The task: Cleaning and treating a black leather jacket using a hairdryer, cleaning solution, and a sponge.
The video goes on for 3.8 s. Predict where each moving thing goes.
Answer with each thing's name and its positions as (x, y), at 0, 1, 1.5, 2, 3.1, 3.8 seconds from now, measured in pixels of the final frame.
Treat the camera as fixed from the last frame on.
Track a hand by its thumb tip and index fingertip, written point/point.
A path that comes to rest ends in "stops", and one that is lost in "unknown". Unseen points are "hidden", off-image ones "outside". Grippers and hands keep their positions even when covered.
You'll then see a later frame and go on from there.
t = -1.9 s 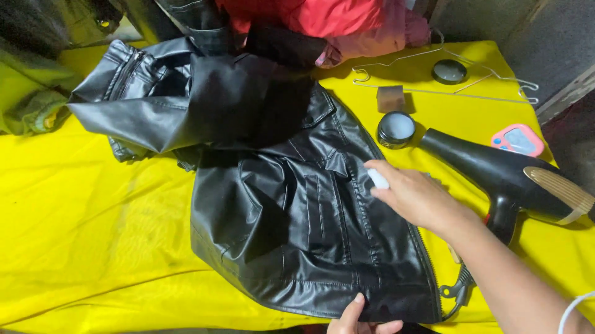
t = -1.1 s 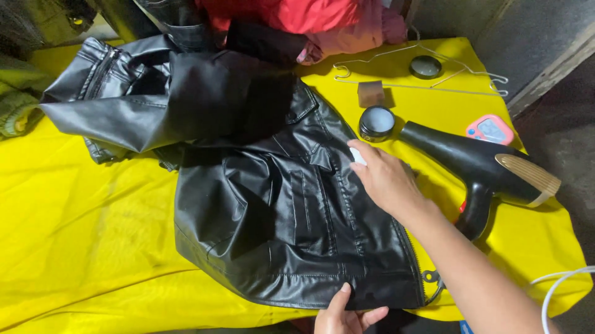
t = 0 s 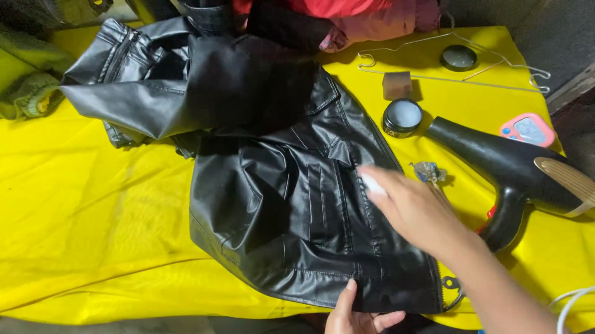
small clear spray bottle with white nozzle: (375, 186) (453, 91) (437, 88) stops
black and gold hairdryer: (516, 171) (516, 171) (516, 171) (516, 171) (526, 167) (559, 187)
right hand: (372, 199)/(360, 174) (448, 91)/(460, 68) (428, 88)/(437, 77) (475, 158)/(487, 141) (494, 209)/(493, 202) (544, 264)/(535, 239)

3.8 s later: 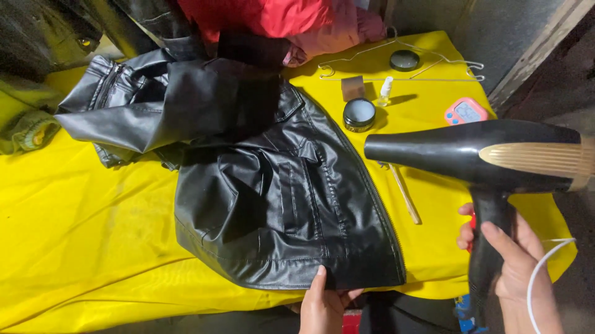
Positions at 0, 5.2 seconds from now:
black and gold hairdryer: (488, 160) (446, 153)
left hand: (322, 266)/(333, 257) (331, 270)/(362, 275)
right hand: (486, 227)/(479, 208) (383, 166)/(393, 145)

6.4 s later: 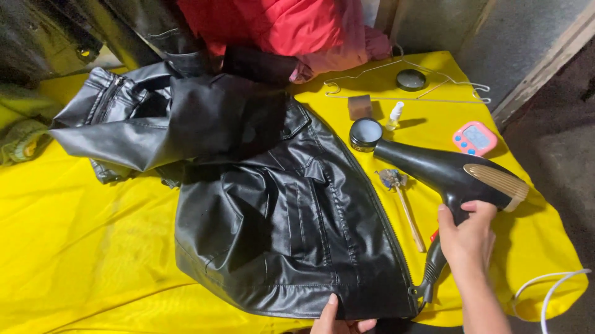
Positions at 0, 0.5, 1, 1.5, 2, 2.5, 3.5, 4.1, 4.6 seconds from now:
black and gold hairdryer: (456, 178) (479, 186) (472, 197) (484, 201) (509, 257) (468, 222) (545, 192) (515, 193) (475, 192)
left hand: (335, 295)/(360, 296) (334, 292)/(354, 293) (334, 291)/(352, 288) (335, 292)/(354, 287) (334, 291)/(355, 290) (333, 292)/(350, 287) (333, 300)/(338, 286) (332, 291)/(351, 287) (328, 293)/(351, 290)
right hand: (444, 209)/(465, 208) (471, 237)/(457, 216) (460, 249)/(472, 270) (471, 256)/(477, 279) (536, 308)/outside (479, 273)/(474, 294) (569, 236)/(527, 247) (513, 230)/(489, 220) (474, 210)/(454, 210)

